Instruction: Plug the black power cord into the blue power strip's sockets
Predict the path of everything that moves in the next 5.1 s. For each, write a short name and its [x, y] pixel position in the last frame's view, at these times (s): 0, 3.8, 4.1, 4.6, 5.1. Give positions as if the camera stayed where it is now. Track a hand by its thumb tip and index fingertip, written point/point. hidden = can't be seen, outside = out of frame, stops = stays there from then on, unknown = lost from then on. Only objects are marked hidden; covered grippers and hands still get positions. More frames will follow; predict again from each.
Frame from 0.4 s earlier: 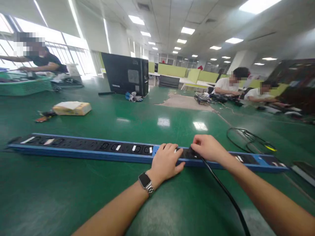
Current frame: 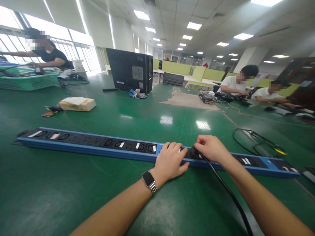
black power cord with plug: [223, 184] hidden [217, 179] [211, 184] [211, 183]
left hand: [189, 164]/[187, 151] [218, 165]/[200, 175] [176, 152]/[175, 152] [183, 159]/[183, 157] [200, 159]/[197, 168]
right hand: [197, 145]/[199, 148] [194, 145]/[197, 147] [194, 145]/[197, 147] [191, 146]/[194, 151] [200, 151]/[196, 147]

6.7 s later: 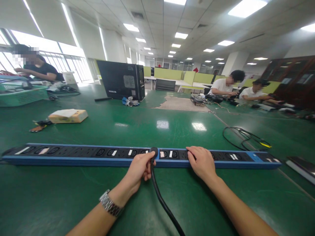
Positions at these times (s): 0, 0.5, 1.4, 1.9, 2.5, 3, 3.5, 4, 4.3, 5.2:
black power cord with plug: [157, 191] [159, 190] [164, 185] [97, 198] [107, 200] [109, 199] [106, 200] [107, 202] [108, 200] [109, 197]
left hand: [156, 152]/[155, 164] [157, 153]/[157, 165] [153, 154]/[155, 158] [110, 144]/[106, 156] [121, 151]/[116, 165] [121, 150]/[122, 163] [121, 150]/[119, 165] [122, 151]/[120, 164] [121, 150]/[121, 162] [120, 150]/[120, 161]

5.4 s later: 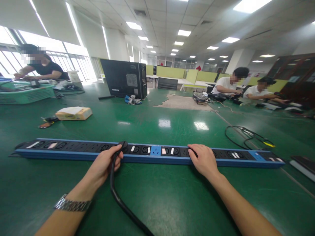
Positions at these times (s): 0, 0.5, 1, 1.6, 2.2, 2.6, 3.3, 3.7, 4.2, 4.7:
black power cord with plug: [113, 189] [112, 190] [112, 192] [112, 191] [158, 189] [162, 187] [159, 187] [160, 189] [175, 186] [197, 184]
left hand: [124, 145]/[122, 157] [124, 147]/[120, 159] [125, 147]/[121, 159] [124, 147]/[123, 158] [155, 149]/[156, 160] [159, 148]/[158, 161] [159, 149]/[157, 162] [159, 149]/[158, 163] [174, 152]/[176, 161] [189, 152]/[191, 162]

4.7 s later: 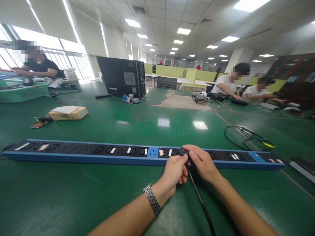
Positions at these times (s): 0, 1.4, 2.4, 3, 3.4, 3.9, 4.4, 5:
black power cord with plug: [195, 188] [195, 185] [245, 186] [259, 185] [251, 187] [252, 189] [272, 184] [284, 191]
left hand: [188, 154]/[189, 164] [175, 151]/[176, 148] stops
right hand: [191, 151]/[184, 147] [181, 148]/[182, 150] [213, 147]/[210, 145] [225, 149]/[221, 147] [222, 152]/[220, 150] [226, 150]/[226, 157] [257, 148]/[251, 157] [256, 154]/[261, 165]

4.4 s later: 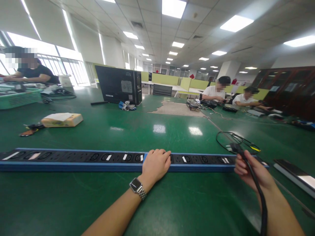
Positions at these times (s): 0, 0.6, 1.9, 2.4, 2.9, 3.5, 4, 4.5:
black power cord with plug: [257, 185] [270, 192] hidden [279, 191] [275, 194] [290, 194] [290, 195] [290, 197]
right hand: [243, 152]/[239, 161] [245, 158]/[249, 169] unknown

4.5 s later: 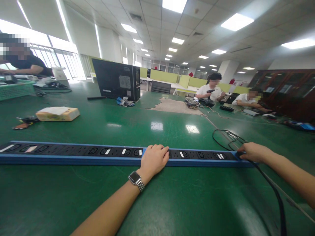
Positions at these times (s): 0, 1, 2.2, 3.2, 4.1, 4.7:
black power cord with plug: [277, 189] [277, 192] [269, 189] [250, 187] [244, 191] [204, 190]
left hand: [168, 153]/[169, 149] [168, 153]/[169, 150] [168, 153]/[169, 150] [168, 153]/[169, 150] [153, 160]/[150, 148] [153, 161]/[150, 148]

